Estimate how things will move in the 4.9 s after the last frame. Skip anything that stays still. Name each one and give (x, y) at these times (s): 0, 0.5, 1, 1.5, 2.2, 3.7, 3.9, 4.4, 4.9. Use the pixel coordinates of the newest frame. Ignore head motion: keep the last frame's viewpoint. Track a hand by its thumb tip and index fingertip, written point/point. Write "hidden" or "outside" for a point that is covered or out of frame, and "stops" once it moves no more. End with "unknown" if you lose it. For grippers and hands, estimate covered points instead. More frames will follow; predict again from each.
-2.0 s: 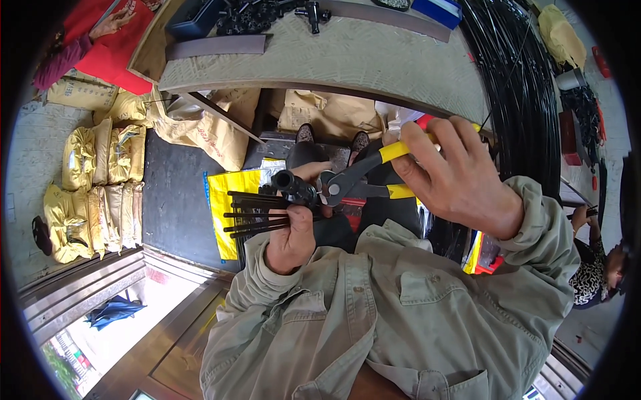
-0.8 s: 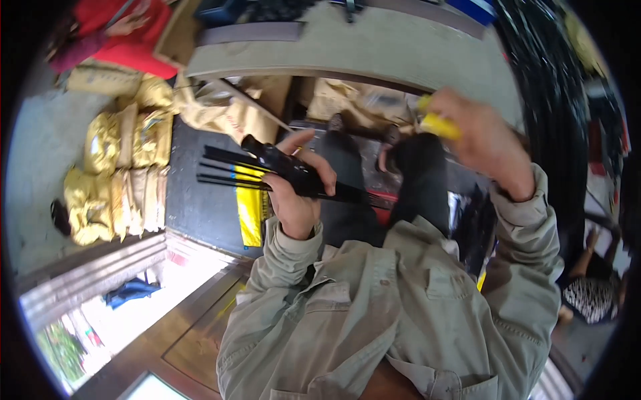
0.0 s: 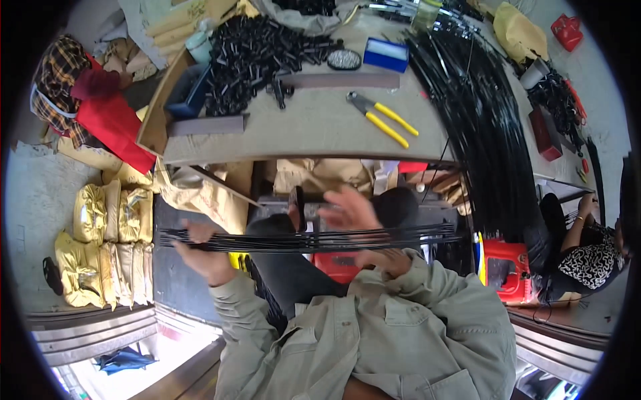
wired bundle of black umbrella ribs: (311, 241) (331, 221) (317, 215) (287, 218) (299, 183) (336, 187) (337, 192) (320, 210) (307, 243)
black plastic umbrella notch cap: hidden hidden hidden hidden (288, 155) (341, 174) (337, 172) (310, 187) (305, 236)
left hand: (171, 239)/(187, 227) (329, 224)/(320, 198) (306, 216)/(298, 205) (289, 223)/(291, 214) (312, 186)/(301, 167) (344, 193)/(335, 168) (340, 191)/(328, 166) (305, 197)/(302, 180) (298, 240)/(307, 224)
right hand: (347, 245)/(330, 216) (315, 234)/(316, 231) (321, 220)/(325, 210) (240, 108)/(245, 104) (292, 150)/(287, 150) (350, 178)/(346, 165) (345, 178)/(347, 162) (319, 209)/(326, 198) (316, 245)/(319, 223)

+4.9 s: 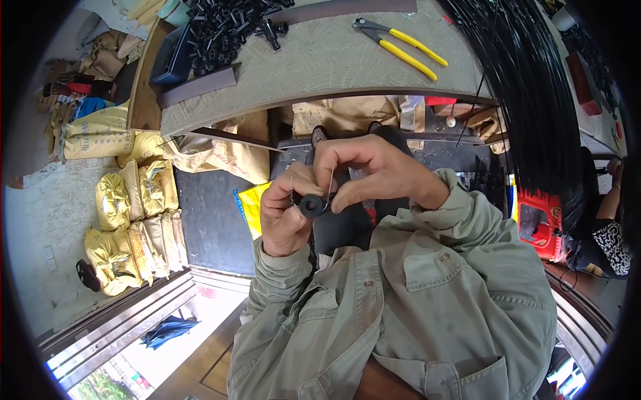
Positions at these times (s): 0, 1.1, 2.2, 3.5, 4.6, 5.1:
yellow-handled pincers: (398, 46) (398, 46) (398, 46) (398, 46) (346, 149) (362, 174)
wired bundle of black umbrella ribs: (314, 215) (315, 194) (324, 215) (327, 214) (305, 214) (302, 212)
black plastic umbrella notch cap: (311, 206) (305, 183) (315, 208) (319, 208) (294, 204) (294, 206)
left hand: (300, 216)/(313, 191) (300, 201)/(294, 179) (327, 222)/(313, 193) (340, 220)/(335, 195) (278, 218)/(314, 198) (287, 220)/(308, 188)
right hand: (326, 214)/(328, 187) (317, 200)/(309, 170) (339, 197)/(324, 191) (342, 202)/(333, 197) (364, 135)/(340, 128) (366, 170)/(356, 165)

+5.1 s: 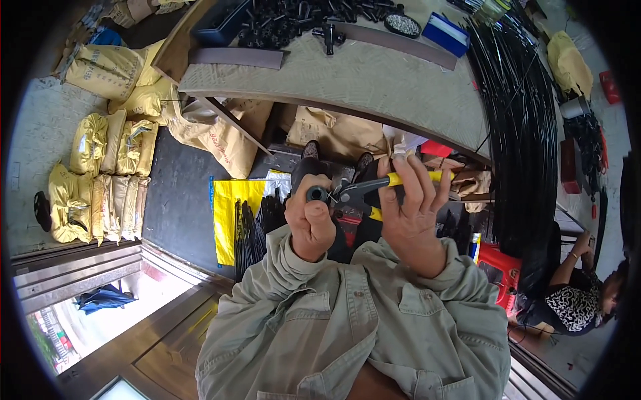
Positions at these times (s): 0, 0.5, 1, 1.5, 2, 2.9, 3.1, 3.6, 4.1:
yellow-handled pincers: (384, 186) (389, 248) (385, 246) (388, 230) (410, 209) (373, 215) (355, 221) (377, 222) (416, 9)
wired bundle of black umbrella ribs: (322, 203) (332, 244) (330, 240) (342, 237) (368, 223) (305, 235) (302, 239) (335, 230) (328, 204)
black plastic umbrella notch cap: (317, 195) (324, 240) (323, 235) (336, 234) (363, 222) (303, 235) (298, 238) (328, 226) (324, 198)
left hand: (316, 204)/(328, 184) (339, 274)/(358, 217) (340, 277)/(364, 229) (354, 269)/(367, 218) (386, 247)/(381, 193) (303, 265)/(316, 206) (298, 258)/(321, 208) (336, 246)/(347, 197) (318, 208)/(339, 180)
right hand: (386, 184)/(383, 176) (420, 272)/(398, 242) (426, 274)/(398, 239) (421, 259)/(403, 232) (431, 205)/(428, 192) (373, 215)/(373, 197) (371, 217)/(364, 198) (394, 226)/(397, 212) (397, 27)/(404, 27)

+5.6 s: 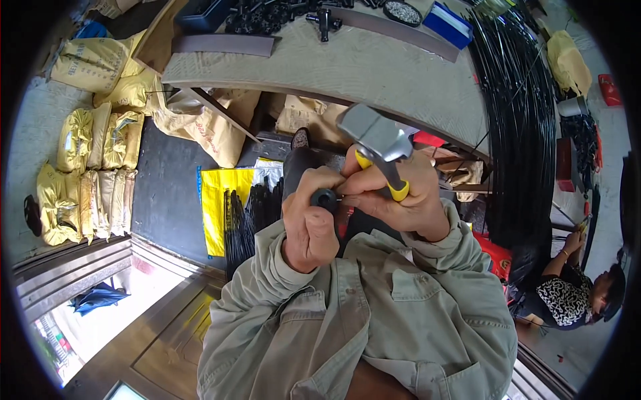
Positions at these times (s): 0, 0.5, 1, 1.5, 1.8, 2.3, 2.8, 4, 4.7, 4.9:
yellow-handled pincers: (381, 155) (369, 144) (405, 145) (389, 141) (373, 137) (369, 204) (378, 186) (374, 209) (378, 222) (382, 225)
wired bundle of black umbrella ribs: (330, 208) (344, 223) (335, 225) (332, 224) (326, 226) (311, 215) (316, 211) (308, 213) (301, 232) (316, 238)
black plastic umbrella notch cap: (324, 201) (337, 218) (328, 214) (327, 216) (318, 216) (305, 210) (309, 204) (302, 206) (296, 227) (311, 233)
left hand: (314, 213)/(339, 178) (332, 236)/(346, 184) (318, 224)/(348, 197) (318, 229)/(344, 201) (312, 230)/(336, 196) (286, 220)/(321, 193) (300, 217)/(327, 184) (294, 223)/(326, 184) (276, 245)/(326, 203) (304, 255)/(336, 207)
right hand: (349, 204)/(351, 189) (361, 200)/(369, 189) (349, 228)/(357, 210) (346, 232)/(352, 215) (332, 227)/(336, 212) (401, 202)/(396, 194) (415, 190)/(401, 157) (402, 222)/(389, 212) (409, 238)/(397, 221) (426, 236)/(406, 223)

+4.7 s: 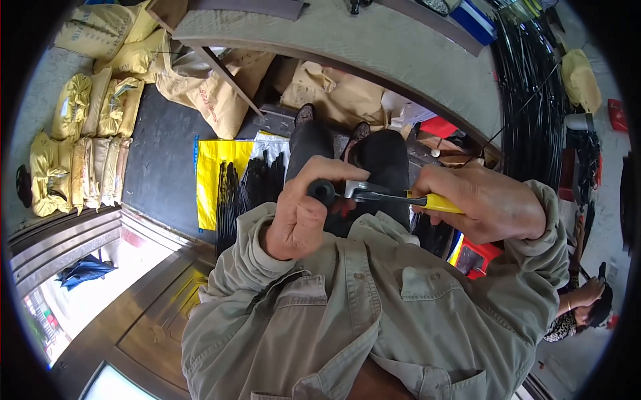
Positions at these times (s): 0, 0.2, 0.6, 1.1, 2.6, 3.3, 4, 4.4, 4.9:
yellow-handled pincers: (401, 198) (403, 203) (439, 75) (458, 75) stops
wired bundle of black umbrella ribs: (327, 198) (341, 207) (157, 218) (222, 192) hidden hidden hidden hidden hidden
black plastic umbrella notch cap: (320, 192) (335, 201) (76, 247) hidden hidden hidden hidden hidden hidden
loose bunch of black umbrella ribs: hidden hidden hidden hidden (579, 80) (546, 21) (476, 5) (458, 19) (480, 10)
left hand: (301, 209)/(352, 171) (332, 223)/(360, 177) (87, 268)/(90, 215) (212, 157)/(210, 148) (512, 156)/(526, 128) (566, 81)/(565, 66) outside unknown
right hand: (433, 217)/(424, 198) (447, 217)/(430, 201) (442, 99)/(450, 83) (489, 96)/(501, 91) unknown

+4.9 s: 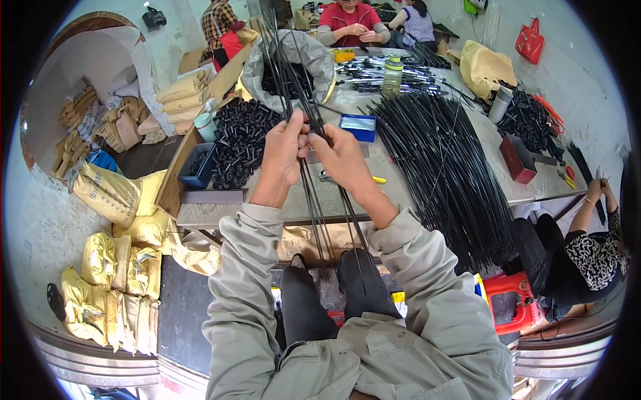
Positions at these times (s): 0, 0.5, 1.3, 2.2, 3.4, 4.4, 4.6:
loose bunch of black umbrella ribs: (312, 145) (315, 146) (299, 176) (291, 167) (276, 208) (297, 192) (298, 217)
left hand: (291, 109)/(306, 116) (292, 120)/(305, 128) (287, 129)/(304, 129) (298, 148)/(294, 126) (266, 176)/(262, 163) (285, 193)/(292, 158) (299, 233)/(304, 192)
right hand: (314, 134)/(317, 143) (310, 156)/(319, 162) (303, 200)/(318, 199) (436, 145)/(442, 138) (290, 225)/(280, 234) (306, 239)/(299, 241) (308, 250)/(302, 251)

